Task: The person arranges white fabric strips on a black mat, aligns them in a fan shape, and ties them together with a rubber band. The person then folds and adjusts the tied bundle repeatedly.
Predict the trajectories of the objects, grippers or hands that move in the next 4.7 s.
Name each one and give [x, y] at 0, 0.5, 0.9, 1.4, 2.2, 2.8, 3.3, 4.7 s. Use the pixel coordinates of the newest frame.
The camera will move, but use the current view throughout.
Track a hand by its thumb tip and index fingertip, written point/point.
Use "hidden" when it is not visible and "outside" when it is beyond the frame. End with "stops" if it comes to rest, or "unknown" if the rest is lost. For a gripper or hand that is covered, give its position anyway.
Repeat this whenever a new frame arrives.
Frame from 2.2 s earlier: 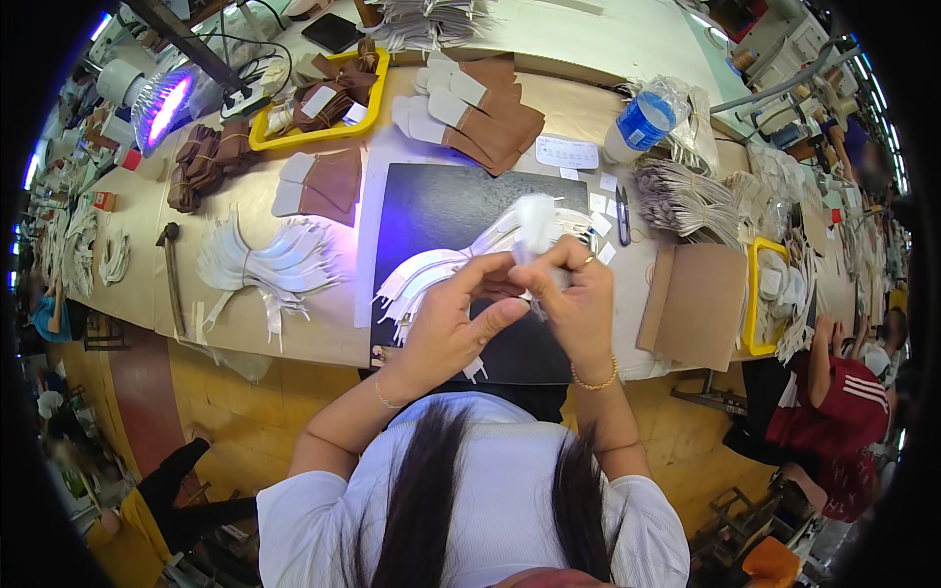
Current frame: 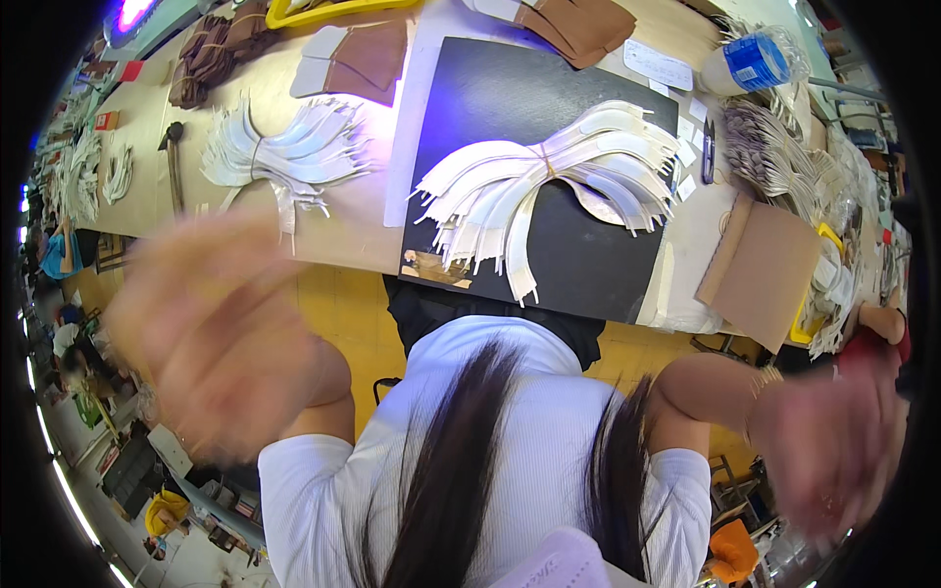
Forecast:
tied bundle of white fabric strips: [544, 162] [545, 163] [545, 149] [543, 141] [534, 144] stops
left hand: [175, 397]/[201, 357] [484, 523]/[517, 523] [494, 520]/[528, 522] [500, 404]/[515, 385] [448, 232]/[450, 230] [456, 237]/[464, 228] [468, 227]/[473, 218] [486, 219]/[491, 209]

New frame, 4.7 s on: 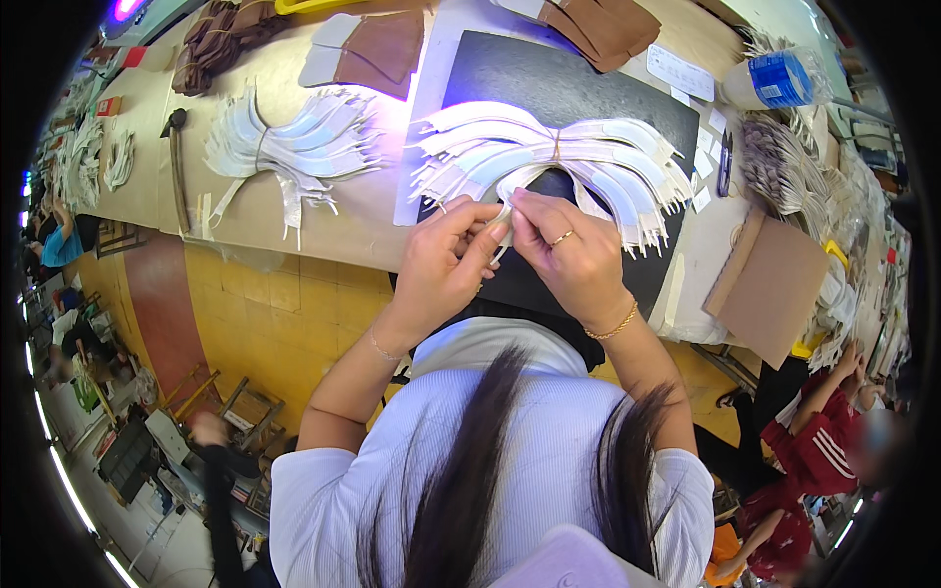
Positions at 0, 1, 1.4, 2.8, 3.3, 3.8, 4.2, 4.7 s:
small pale blue curved patch: hidden hidden hidden hidden hidden [500, 245] [495, 259] [506, 213]
left hand: [501, 228]/[506, 216] [501, 232]/[503, 222] [496, 234]/[505, 222] [497, 211]/[504, 212] [529, 197]/[519, 217] [511, 190]/[500, 217] [507, 210]/[500, 236] [474, 247]/[454, 260]
right hand: [513, 220]/[518, 200] [515, 225]/[520, 207] [520, 223]/[525, 208] [511, 219]/[529, 209] [519, 223]/[536, 218] [519, 259]/[536, 252] [518, 279]/[507, 273] [509, 203]/[521, 201]

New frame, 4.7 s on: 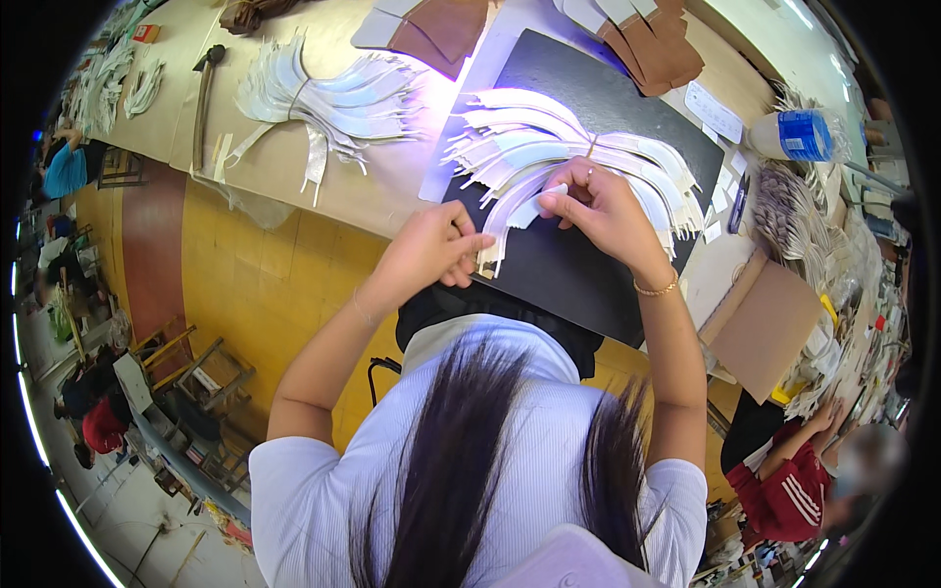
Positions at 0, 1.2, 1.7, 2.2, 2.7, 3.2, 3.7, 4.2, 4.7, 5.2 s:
small pale blue curved patch: [532, 207] [510, 207] [508, 208] [508, 208] [506, 209] [509, 206] [511, 209] [509, 209] [505, 216] [504, 216]
left hand: [491, 236]/[469, 246] [499, 298]/[501, 263] [499, 298]/[500, 264] [505, 300]/[501, 266] [509, 297]/[501, 271] [506, 284]/[490, 276] [494, 282]/[487, 276] [493, 293]/[500, 272] stops
right hand: [538, 199]/[548, 199] [514, 192]/[524, 204] [510, 198]/[521, 206] [512, 198]/[520, 204] [510, 199]/[520, 204] [529, 190]/[540, 191] [537, 198]/[547, 197] [528, 212]/[539, 202] [517, 216]/[528, 210] [518, 210]/[526, 204]

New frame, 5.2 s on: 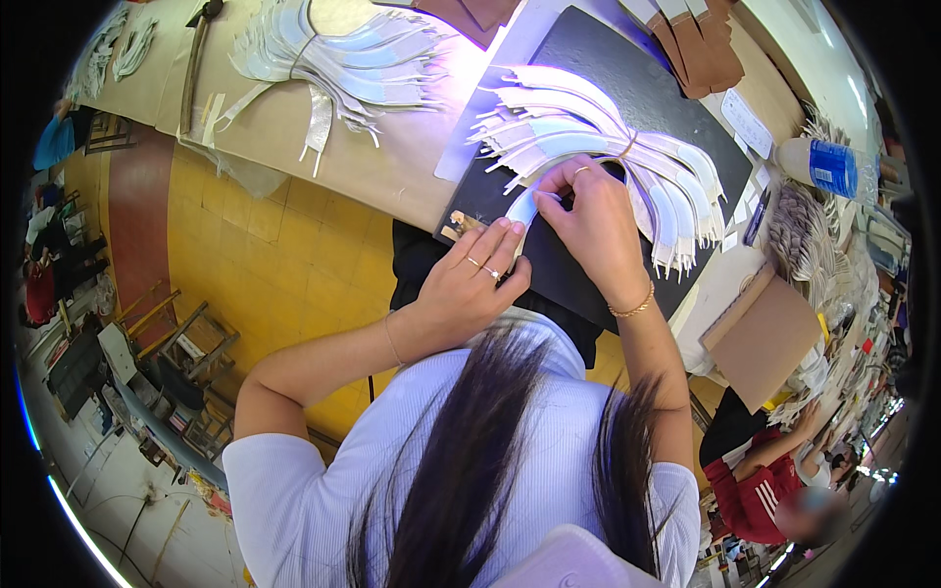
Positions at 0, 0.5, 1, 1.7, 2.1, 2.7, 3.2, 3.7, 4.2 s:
left hand: [506, 284]/[518, 261] [518, 268]/[529, 241] [518, 264]/[525, 243] [480, 169]/[480, 150] [482, 152]/[483, 131] [484, 157]/[484, 134] [503, 149]/[489, 136] [523, 148]/[522, 139] [529, 144]/[536, 137]
right hand: [541, 197]/[550, 192] [554, 187]/[564, 179] [560, 205]/[563, 174] [576, 137]/[574, 111] [586, 179]/[589, 166] [583, 157]/[581, 133] [587, 167]/[596, 155] [584, 158]/[600, 145] [581, 154]/[597, 144]

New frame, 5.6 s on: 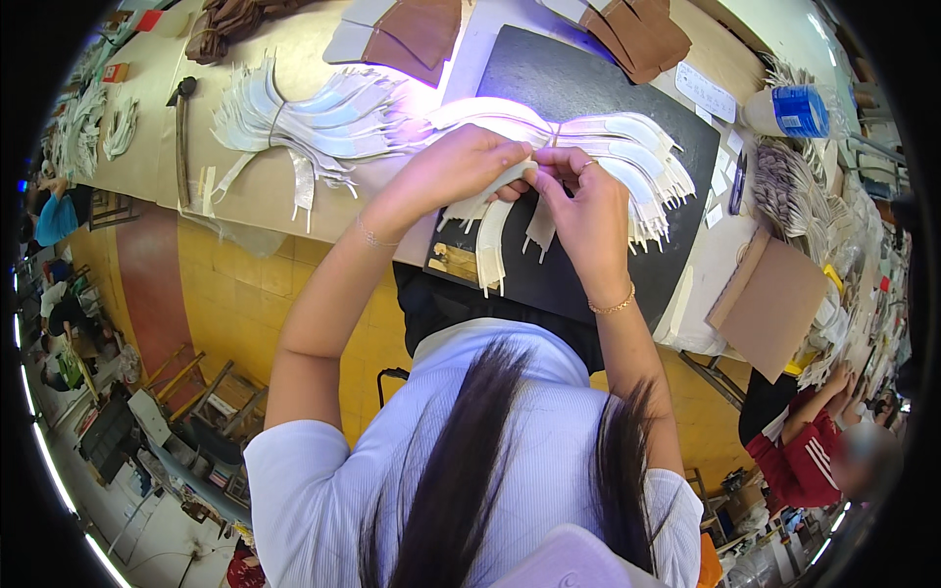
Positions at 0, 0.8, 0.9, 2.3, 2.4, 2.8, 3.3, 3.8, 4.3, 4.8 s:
tied bundle of white fabric strips: [554, 141] [546, 149] [545, 149] [540, 135] [542, 134] [543, 134] [548, 135] [550, 135] [550, 136] [538, 130]
small pale blue curved patch: [510, 175] [497, 201] [509, 189] [486, 155] [486, 155] [487, 154] [488, 157] [489, 157] [485, 157] hidden
left hand: [525, 154]/[525, 180] [487, 158]/[493, 186] [478, 156]/[489, 184] [463, 173]/[472, 166] [464, 173]/[471, 165] [468, 162]/[473, 171] [467, 166]/[468, 177] [468, 167]/[466, 179] [466, 171]/[467, 179] [525, 241]/[518, 220]
right hand: [532, 171]/[542, 165] [531, 190]/[535, 172] [536, 179]/[539, 159] [515, 147]/[520, 145] [516, 148]/[519, 146] [515, 149]/[518, 147] [521, 154]/[524, 143] [511, 173]/[513, 148] [500, 216]/[506, 166] [519, 144]/[524, 112]

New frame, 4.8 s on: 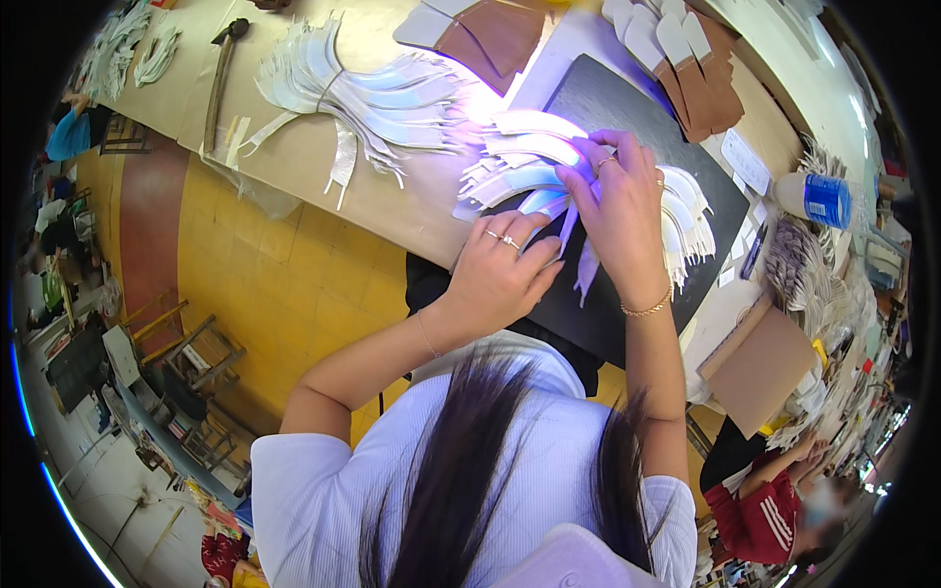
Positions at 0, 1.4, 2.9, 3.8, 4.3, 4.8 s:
tied bundle of white fabric strips: [595, 165] [605, 174] [602, 184] [599, 181] [602, 189] [599, 191]
small pale blue curved patch: hidden [556, 195] hidden hidden [574, 264] [577, 268]
left hand: [555, 265]/[553, 244] [552, 207]/[562, 187] [588, 219]/[573, 220] [572, 195]/[547, 219] [584, 207]/[565, 239] [576, 228]/[561, 249]
right hand: [572, 172]/[583, 143] [580, 204]/[597, 177] [581, 230]/[596, 221] [554, 252]/[566, 245] [558, 308]/[571, 301] [563, 321]/[570, 321]

